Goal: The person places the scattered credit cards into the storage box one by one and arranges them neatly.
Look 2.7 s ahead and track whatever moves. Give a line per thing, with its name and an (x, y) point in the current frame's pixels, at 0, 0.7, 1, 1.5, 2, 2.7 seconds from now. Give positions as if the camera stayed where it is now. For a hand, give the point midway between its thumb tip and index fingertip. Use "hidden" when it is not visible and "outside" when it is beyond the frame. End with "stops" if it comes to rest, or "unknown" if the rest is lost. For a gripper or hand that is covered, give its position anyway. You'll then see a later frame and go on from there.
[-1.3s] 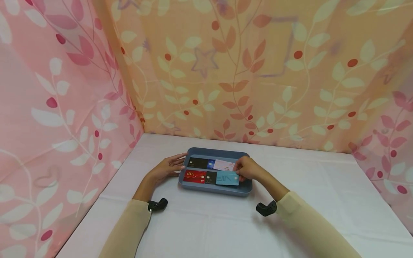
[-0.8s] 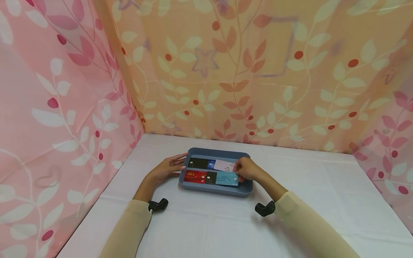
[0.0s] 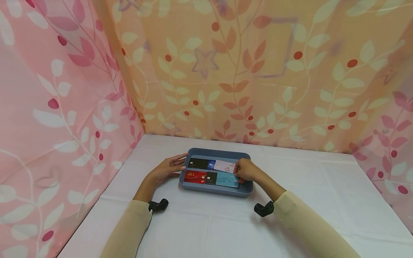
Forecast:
right hand: (234, 176) (235, 176) (235, 176) (233, 174) (238, 171) (257, 159)

